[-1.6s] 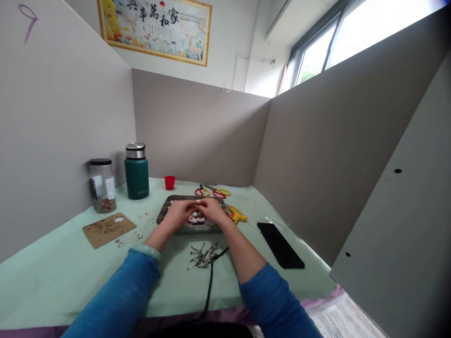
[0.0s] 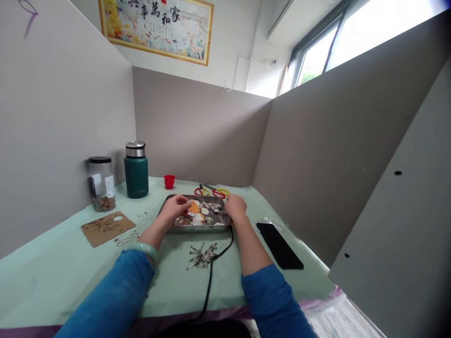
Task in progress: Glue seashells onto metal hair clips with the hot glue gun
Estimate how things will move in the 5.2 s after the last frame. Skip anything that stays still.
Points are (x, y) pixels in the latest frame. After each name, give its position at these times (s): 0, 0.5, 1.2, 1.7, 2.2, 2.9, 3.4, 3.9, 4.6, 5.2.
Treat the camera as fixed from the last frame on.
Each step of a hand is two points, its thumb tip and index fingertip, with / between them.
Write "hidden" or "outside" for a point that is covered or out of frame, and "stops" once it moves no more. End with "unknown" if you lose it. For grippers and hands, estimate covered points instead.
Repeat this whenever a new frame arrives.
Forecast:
metal hair clip: hidden hidden hidden hidden hidden hidden (204, 249) (193, 219) (200, 203) (201, 201)
small white seashell: hidden hidden (205, 205) (199, 207) (199, 207) (197, 205) (194, 204) (194, 204) (201, 202) (201, 204)
left hand: (195, 203)/(188, 203) (196, 200)/(193, 206) (198, 205)/(195, 206) (200, 212)/(197, 208) (199, 212)/(199, 209) (201, 211)/(199, 207) (199, 205)/(194, 203) (199, 205)/(195, 203) (203, 204)/(199, 206) (202, 204)/(199, 200)
right hand: (229, 204)/(227, 203) (230, 203)/(229, 205) (206, 212)/(205, 211) (198, 211)/(201, 210) (200, 207)/(202, 209) (202, 203)/(204, 206) (200, 243)/(199, 246) (196, 226)/(197, 229) (203, 203)/(203, 204) (204, 201)/(203, 201)

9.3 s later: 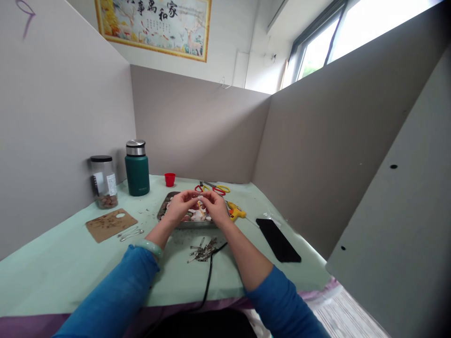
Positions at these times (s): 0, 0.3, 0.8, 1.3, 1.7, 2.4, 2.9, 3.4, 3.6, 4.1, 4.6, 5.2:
small white seashell: (201, 198) (200, 198) (200, 198) (200, 198) (201, 198) (215, 195) hidden hidden hidden hidden hidden hidden
right hand: (201, 197)/(201, 196) (201, 198)/(201, 196) (200, 197)/(201, 197) (200, 198)/(200, 197) (201, 198)/(200, 198) (215, 196)/(214, 199) (207, 212)/(207, 207) (206, 202)/(206, 201) (201, 196)/(201, 197) (197, 200)/(195, 198) (200, 200)/(197, 197) (201, 197)/(201, 196)

